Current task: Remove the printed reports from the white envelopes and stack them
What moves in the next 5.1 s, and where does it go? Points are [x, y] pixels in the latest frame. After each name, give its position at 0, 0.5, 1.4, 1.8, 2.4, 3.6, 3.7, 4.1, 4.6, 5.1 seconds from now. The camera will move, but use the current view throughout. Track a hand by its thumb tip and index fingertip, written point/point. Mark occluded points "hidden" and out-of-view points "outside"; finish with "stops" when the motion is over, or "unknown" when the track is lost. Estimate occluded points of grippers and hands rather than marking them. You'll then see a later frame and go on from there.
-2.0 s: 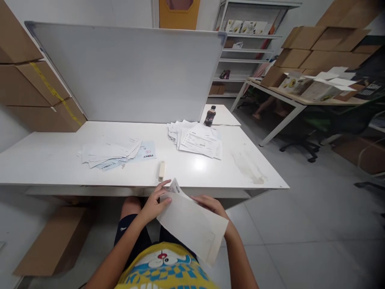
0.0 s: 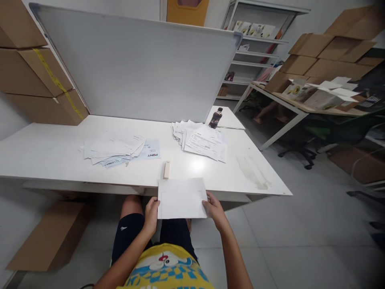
white paper sheets with blank back: [182, 198] [183, 199] [190, 197] [189, 194] [190, 200] [205, 142] [206, 143] stops
white printed report sheets with bold text: hidden hidden hidden hidden hidden hidden [119, 149] [149, 163] [164, 196] [164, 221]
left hand: [160, 201]/[161, 203] [163, 199]/[166, 199] [169, 188]/[171, 192] [168, 189]/[169, 194] [169, 192]/[169, 194] [130, 155]/[131, 149] [130, 156]/[132, 149] [137, 176]/[146, 166] [147, 208]/[151, 202] [141, 214]/[141, 220]
right hand: [202, 200]/[201, 192] [204, 201]/[202, 192] [176, 189]/[170, 178] [170, 182]/[164, 180] [172, 185]/[164, 180] [202, 157]/[199, 147] [201, 160]/[198, 150] [190, 185]/[186, 182] [190, 190]/[173, 188] [193, 197]/[183, 191]

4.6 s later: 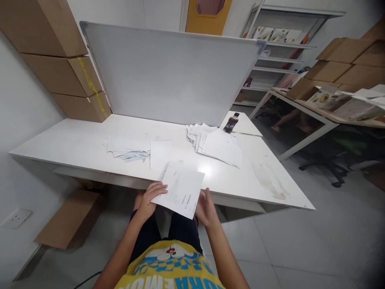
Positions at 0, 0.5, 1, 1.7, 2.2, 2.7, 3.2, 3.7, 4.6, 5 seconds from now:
white printed report sheets with bold text: [179, 189] [180, 212] [171, 227] [175, 211] [175, 212] [190, 198] [198, 191] [202, 194] [205, 194] [222, 150]
left hand: [164, 198]/[167, 194] [158, 202]/[158, 209] [152, 208]/[148, 208] [139, 200]/[152, 194] [151, 211]/[155, 211] [170, 189]/[172, 193] [181, 188]/[181, 192] [183, 187]/[183, 190] [183, 189]/[186, 189] [172, 174]/[172, 167]
right hand: [205, 187]/[188, 184] [207, 194]/[197, 188] [201, 197]/[188, 204] [198, 196]/[196, 194] [193, 212]/[188, 206] [205, 205]/[203, 195] [199, 184]/[193, 173] [185, 180]/[180, 177] [194, 222]/[193, 197] [233, 164]/[226, 151]

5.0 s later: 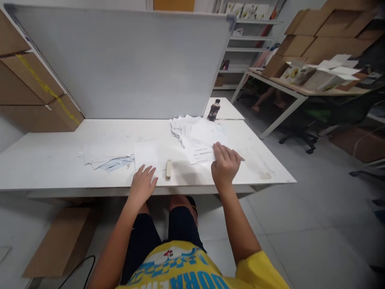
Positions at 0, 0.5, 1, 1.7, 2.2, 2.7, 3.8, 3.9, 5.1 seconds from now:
plain white paper sheet: [146, 156] [140, 168] [174, 205] [177, 206] [175, 203] hidden hidden hidden hidden
white report sheet with QR code: hidden hidden hidden [109, 156] [130, 204] [153, 198] [169, 174] [170, 172] [181, 194]
left hand: [159, 180]/[158, 171] [136, 186]/[137, 181] [159, 207]/[161, 211] [129, 161]/[128, 159] [106, 211]/[105, 206] [138, 211]/[135, 205] [148, 175]/[142, 169] [147, 179]/[143, 173] [160, 197]/[161, 201]
right hand: [219, 158]/[210, 145] [202, 159]/[201, 148] unknown

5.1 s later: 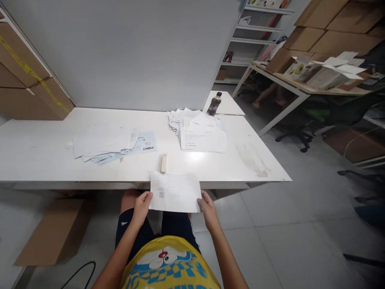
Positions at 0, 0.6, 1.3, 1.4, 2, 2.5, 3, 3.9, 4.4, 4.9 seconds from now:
cream stapler: [164, 163] [164, 163] [161, 163] [160, 162] [164, 165] [164, 165] [163, 161] [160, 173] stops
white report sheet with QR code: [175, 192] [181, 189] [186, 189] [186, 188] [186, 191] [208, 143] [196, 124] stops
left hand: [153, 194]/[154, 198] [160, 191]/[160, 196] [163, 189]/[163, 195] [163, 189]/[163, 195] [167, 196]/[168, 194] [191, 165]/[193, 163] [156, 175]/[164, 165] [115, 147]/[108, 140] [118, 152]/[101, 145] [108, 150]/[103, 149]
right hand: [198, 199]/[196, 193] [206, 193]/[205, 187] [166, 176]/[156, 173] [167, 176]/[157, 173] [173, 213]/[169, 184] [211, 158]/[205, 146] [189, 137]/[187, 130] [190, 164]/[186, 160] [196, 172]/[190, 170] [195, 172]/[189, 170]

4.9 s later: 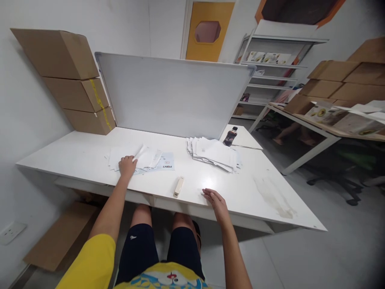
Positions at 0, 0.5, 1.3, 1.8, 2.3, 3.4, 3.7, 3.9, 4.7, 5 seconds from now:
white paper sheets with faint print: [132, 157] [160, 176] [184, 193] [189, 200] [204, 197] [188, 188] [199, 196] [194, 213] [196, 209] [195, 208]
single white paper sheet: hidden hidden [157, 187] [113, 169] [117, 170] stops
left hand: [137, 160]/[133, 158] [143, 179]/[147, 177] [154, 188]/[151, 185] [141, 173]/[135, 165] [167, 210]/[160, 188] [168, 191]/[168, 190] [171, 190]/[174, 185] [172, 184]/[176, 178] [185, 190]/[188, 181] [184, 190]/[187, 185]
right hand: [211, 192]/[206, 190] [180, 205]/[174, 199] [198, 198]/[196, 196] [205, 201]/[204, 203] [211, 194]/[212, 192] [211, 198]/[209, 198] [217, 210]/[215, 208] [217, 220]/[213, 214] [218, 220]/[214, 211] [217, 218]/[213, 209]

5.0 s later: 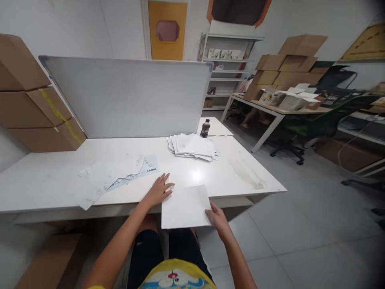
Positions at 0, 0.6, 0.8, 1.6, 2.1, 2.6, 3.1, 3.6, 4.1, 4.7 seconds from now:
white paper sheets with faint print: [186, 206] [190, 159] [192, 147] stops
white paper sheets with printed table: hidden hidden hidden [123, 170] [123, 167] [124, 169] [133, 159] [161, 175] [171, 193] [163, 202]
left hand: [172, 192]/[175, 186] [173, 197]/[170, 177] [173, 198]/[169, 178] [138, 173]/[130, 165] [117, 172]/[117, 169] [113, 176]/[113, 171] [119, 172]/[113, 166] [141, 185]/[140, 180] [127, 206]/[129, 206] [130, 219]/[137, 208]

